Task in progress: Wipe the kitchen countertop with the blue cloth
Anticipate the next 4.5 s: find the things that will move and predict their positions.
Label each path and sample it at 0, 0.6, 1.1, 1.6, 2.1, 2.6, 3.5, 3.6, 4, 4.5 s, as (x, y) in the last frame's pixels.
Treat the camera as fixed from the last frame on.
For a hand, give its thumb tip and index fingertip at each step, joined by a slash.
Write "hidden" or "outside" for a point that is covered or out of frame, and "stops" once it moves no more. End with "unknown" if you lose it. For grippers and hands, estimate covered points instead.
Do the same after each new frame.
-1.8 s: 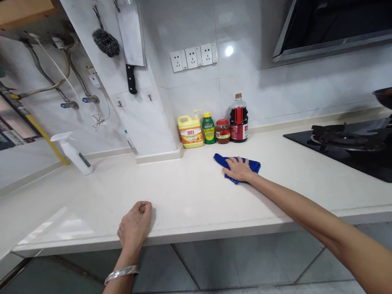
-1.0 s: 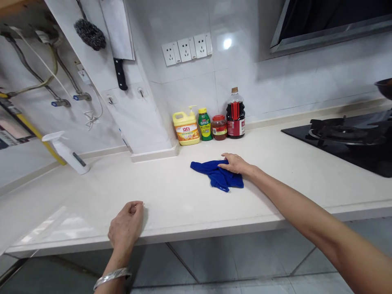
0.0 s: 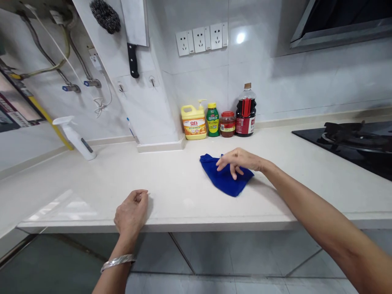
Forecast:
blue cloth: (227, 174) (238, 164) (237, 165) (175, 197) (271, 171) (256, 156) (190, 185) (189, 189) stops
right hand: (221, 157)/(217, 165) (221, 163)/(226, 154) (220, 165)/(225, 157) (153, 213)/(156, 191) (252, 171)/(254, 161) (238, 155)/(245, 152) (172, 194)/(171, 179) (169, 200)/(167, 183) (168, 199)/(168, 184) (168, 198)/(171, 185)

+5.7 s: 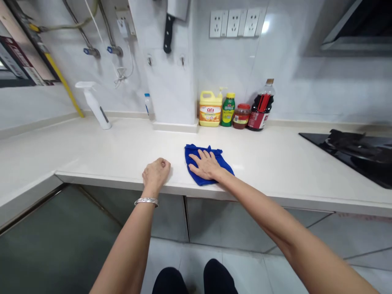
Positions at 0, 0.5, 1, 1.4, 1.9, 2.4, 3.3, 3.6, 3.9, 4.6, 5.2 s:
blue cloth: (206, 164) (220, 163) (221, 160) (221, 158) (233, 165) (256, 173) (194, 162) (188, 158) (193, 165) (253, 178) (209, 176)
left hand: (165, 162)/(166, 165) (167, 163)/(169, 165) (165, 164)/(168, 165) (165, 163)/(168, 165) (164, 164)/(167, 166) (151, 166)/(154, 164) (148, 165)/(151, 166) stops
right hand: (190, 166)/(190, 155) (222, 156)/(221, 155) unknown

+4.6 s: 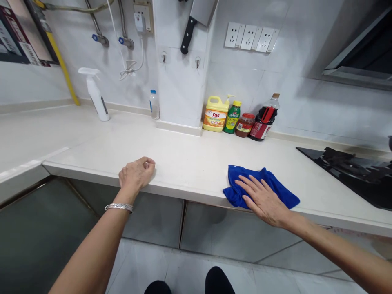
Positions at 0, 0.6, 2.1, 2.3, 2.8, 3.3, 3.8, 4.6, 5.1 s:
blue cloth: (260, 188) (216, 182) (280, 186) (263, 184) (218, 170) (201, 156) (209, 151) (252, 160) (254, 170)
right hand: (243, 197)/(235, 183) (188, 188)/(191, 172) (263, 191)/(253, 179) (242, 188)/(236, 175) (201, 177)/(199, 165) (181, 160)/(182, 152) (192, 150)/(193, 145) (235, 155)/(237, 151) (235, 168)/(235, 160)

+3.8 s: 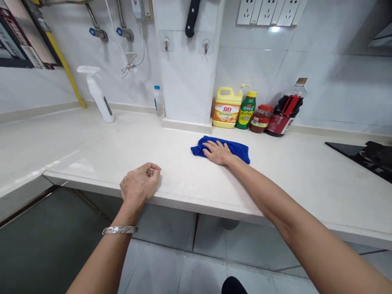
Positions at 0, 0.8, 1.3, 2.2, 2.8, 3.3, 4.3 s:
blue cloth: (222, 150) (273, 159) (279, 173) (231, 164) (228, 150) (238, 147) (272, 158)
right hand: (203, 150)/(203, 144) (253, 154)/(254, 149) (254, 171)/(253, 161) (208, 171)/(206, 159) (208, 150)/(207, 143) (220, 146)/(220, 141) (251, 152)/(252, 147)

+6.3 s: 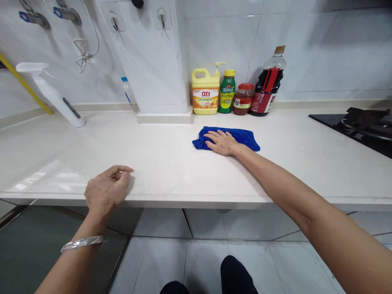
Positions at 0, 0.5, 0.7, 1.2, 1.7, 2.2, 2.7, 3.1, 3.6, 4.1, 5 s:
blue cloth: (226, 140) (249, 136) (256, 138) (264, 141) (262, 150) (252, 160) (238, 149) (238, 143) (253, 141) (258, 143) (258, 153)
right hand: (205, 143)/(204, 136) (226, 134)/(228, 129) (233, 135)/(234, 130) (241, 138)/(242, 133) (235, 148)/(237, 141) (223, 163)/(223, 151) (215, 155)/(211, 145) (216, 144)/(215, 137) (228, 137)/(233, 132) (235, 138)/(241, 138) (232, 148)/(239, 150)

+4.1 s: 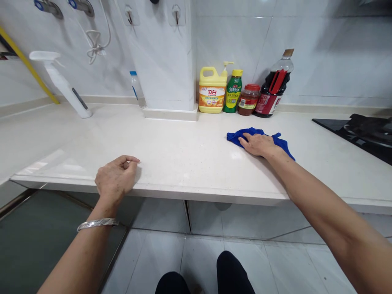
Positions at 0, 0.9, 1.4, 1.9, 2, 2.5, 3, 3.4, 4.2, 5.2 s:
blue cloth: (261, 143) (260, 152) (244, 149) (246, 141) (252, 141) (268, 145) (274, 155) (253, 162) (235, 143) (243, 143)
right hand: (239, 137)/(245, 137) (236, 146)/(242, 148) (221, 149)/(216, 142) (225, 138)/(223, 133) (229, 136)/(228, 132) (243, 137)/(245, 133) (248, 149)/(247, 142) (228, 159)/(225, 149) (213, 141)/(211, 136) (222, 137)/(225, 137)

